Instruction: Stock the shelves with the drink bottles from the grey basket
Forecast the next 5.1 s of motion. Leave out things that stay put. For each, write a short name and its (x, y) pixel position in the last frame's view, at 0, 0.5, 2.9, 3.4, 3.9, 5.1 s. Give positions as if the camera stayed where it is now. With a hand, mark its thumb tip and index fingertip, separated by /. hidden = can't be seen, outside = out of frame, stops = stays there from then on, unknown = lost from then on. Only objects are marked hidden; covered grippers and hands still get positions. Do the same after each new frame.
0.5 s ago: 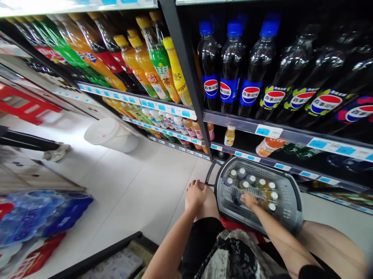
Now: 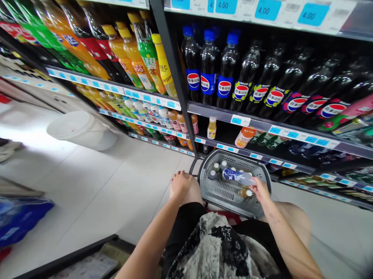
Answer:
blue-label clear bottle with white cap: (238, 177) (277, 182) hidden hidden hidden hidden
right hand: (251, 177)/(253, 183) (295, 188)/(296, 190) (299, 135)/(303, 133) (300, 135)/(300, 132) (289, 152)/(303, 145) (243, 204)/(242, 202)

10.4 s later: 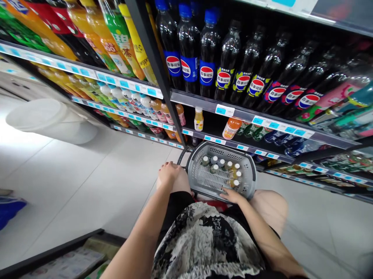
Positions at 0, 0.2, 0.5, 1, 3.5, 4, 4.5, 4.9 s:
green-label tea bottle with white cap: (228, 166) (228, 166) (228, 166) (228, 166) (251, 168) (256, 145) (248, 142) (244, 133)

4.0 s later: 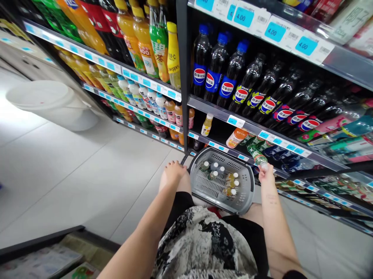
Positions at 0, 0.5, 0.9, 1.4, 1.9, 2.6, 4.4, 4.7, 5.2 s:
green-label tea bottle with white cap: (258, 157) (250, 153) (247, 144) stops
right hand: (266, 164)/(265, 165) (259, 156)/(257, 161) (255, 138)/(256, 144) unknown

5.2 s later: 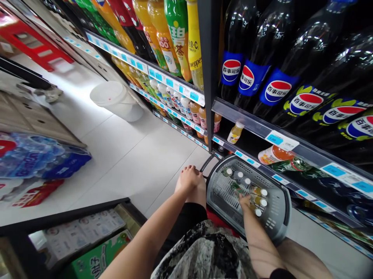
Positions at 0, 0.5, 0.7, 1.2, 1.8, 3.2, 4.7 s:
green-label tea bottle with white cap: (238, 190) (242, 206) (243, 203) (262, 218) (302, 211) (303, 170) (301, 168)
right hand: (240, 195)/(244, 195) (244, 205)/(245, 207) (245, 204)/(247, 202) (287, 237)/(286, 231) (329, 234)/(330, 239) (318, 168)/(329, 168) (312, 163)/(324, 167)

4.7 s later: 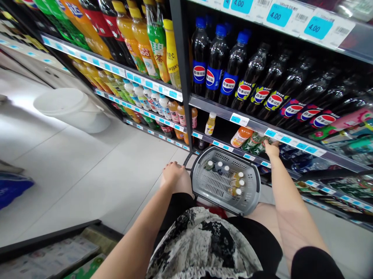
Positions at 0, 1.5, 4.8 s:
right hand: (264, 139)/(272, 141) (217, 197)/(218, 195) unknown

